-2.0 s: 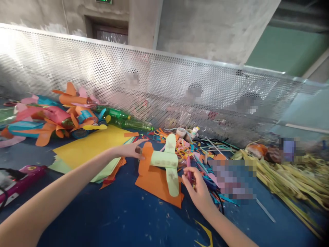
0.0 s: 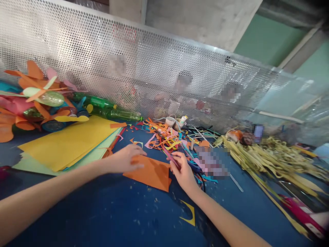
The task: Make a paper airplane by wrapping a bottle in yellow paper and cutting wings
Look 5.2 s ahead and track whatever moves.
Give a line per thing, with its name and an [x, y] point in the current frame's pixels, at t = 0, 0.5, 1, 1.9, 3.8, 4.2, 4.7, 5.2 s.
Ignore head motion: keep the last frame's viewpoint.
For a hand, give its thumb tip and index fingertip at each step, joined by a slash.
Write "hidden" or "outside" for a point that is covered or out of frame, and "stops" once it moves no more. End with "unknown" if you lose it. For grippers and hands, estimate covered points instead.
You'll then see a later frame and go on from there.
pink pen-like tool: [172, 158] [174, 156] [177, 145] hidden hidden hidden hidden hidden
orange paper rectangle: [150, 172] [152, 170] [150, 165] [148, 160] [149, 164] stops
clear pale green plastic bottle: [126, 115] [126, 115] [126, 115] [126, 115] [126, 115] [126, 115] [131, 118] [155, 133]
left hand: [143, 164]/[146, 155] [146, 175]/[148, 160] [146, 176]/[144, 164] [147, 172]/[148, 171] unknown
right hand: [172, 162]/[172, 156] [172, 161]/[169, 155] [180, 149]/[174, 143] [188, 144]/[189, 143] [171, 159]/[167, 159] [167, 162]/[163, 164] [167, 162]/[163, 164] [164, 166]/[161, 167]

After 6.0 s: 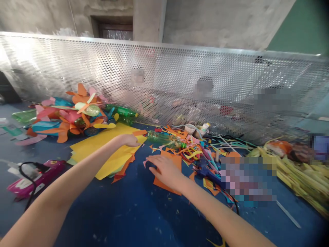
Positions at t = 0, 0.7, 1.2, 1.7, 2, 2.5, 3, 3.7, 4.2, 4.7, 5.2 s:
orange paper rectangle: [170, 169] [172, 167] [177, 157] [202, 136] [194, 149] [59, 170] stops
yellow paper sheet: [105, 150] [109, 152] [115, 158] [146, 198] [153, 189] [157, 180] [165, 173] [163, 172] [161, 166] [161, 168] [163, 165]
left hand: [140, 145]/[138, 145] [134, 143]/[133, 134] [138, 138]/[138, 130] [166, 161]/[168, 145] [171, 161]/[173, 149] [173, 156]/[172, 150] [157, 211]/[159, 201] [156, 211]/[158, 200] [159, 202]/[157, 195] [159, 212]/[160, 209] [143, 191]/[141, 188]
right hand: [151, 168]/[146, 160] [160, 171]/[160, 159] [169, 164]/[165, 159] [191, 142]/[186, 135] [192, 144]/[188, 137] [173, 223]/[165, 191] [178, 218]/[174, 196] [147, 165]/[138, 163] [166, 174]/[164, 173] [178, 185]/[177, 186] [179, 193]/[179, 192]

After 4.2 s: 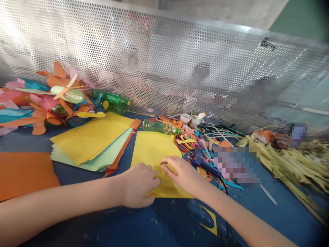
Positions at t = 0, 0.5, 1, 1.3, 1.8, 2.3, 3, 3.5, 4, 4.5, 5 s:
left hand: [155, 196]/[153, 189] [154, 205]/[156, 202] [137, 186]/[135, 184] [139, 178]/[136, 169] [140, 174]/[136, 167] [149, 175]/[152, 165] [172, 233]/[166, 187] [173, 229]/[162, 185] [165, 223]/[148, 184] [155, 207]/[147, 177] [165, 215]/[159, 186]
right hand: [162, 167]/[160, 166] [175, 178]/[173, 178] [176, 185]/[175, 184] [175, 178]/[178, 171] [173, 175]/[178, 170] [174, 175]/[175, 173] stops

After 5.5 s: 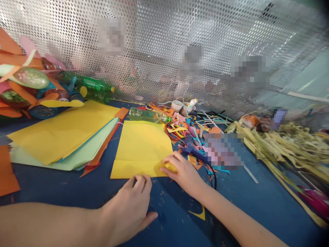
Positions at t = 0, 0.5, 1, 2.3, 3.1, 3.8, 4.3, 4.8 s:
yellow paper sheet: [143, 150] [144, 149] [144, 150] [144, 149] [142, 153] [161, 131] [150, 141] [149, 152]
left hand: [156, 208]/[148, 183] [154, 206]/[149, 185] [153, 205]/[142, 192] [131, 204]/[137, 177] [159, 225]/[166, 206] [151, 156]/[148, 145] [151, 157]/[157, 146] [176, 243]/[186, 187]
right hand: [163, 168]/[164, 164] [158, 186]/[150, 180] [166, 180]/[163, 182] [160, 183]/[149, 174] [163, 177]/[158, 161] [190, 146]/[186, 150] [184, 156]/[182, 154] [181, 161]/[178, 157]

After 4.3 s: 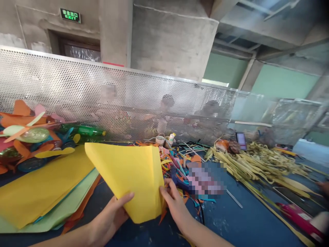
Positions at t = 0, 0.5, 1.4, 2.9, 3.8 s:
yellow paper sheet: [134, 177] [132, 186] [135, 180] [120, 168] [120, 168]
left hand: [134, 191]/[140, 181] outside/[162, 214] [139, 201]/[141, 186] [126, 179]/[120, 168] [125, 179]/[119, 169]
right hand: [162, 186]/[162, 186] [159, 192]/[159, 189] [159, 189]/[160, 178] [165, 148]/[166, 148] [158, 160]/[159, 157]

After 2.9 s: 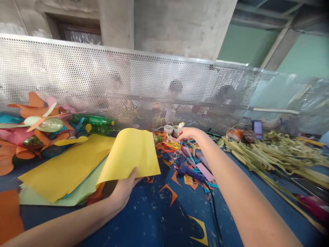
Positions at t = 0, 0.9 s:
right hand: [175, 137]/[176, 137] [167, 149]/[168, 146]

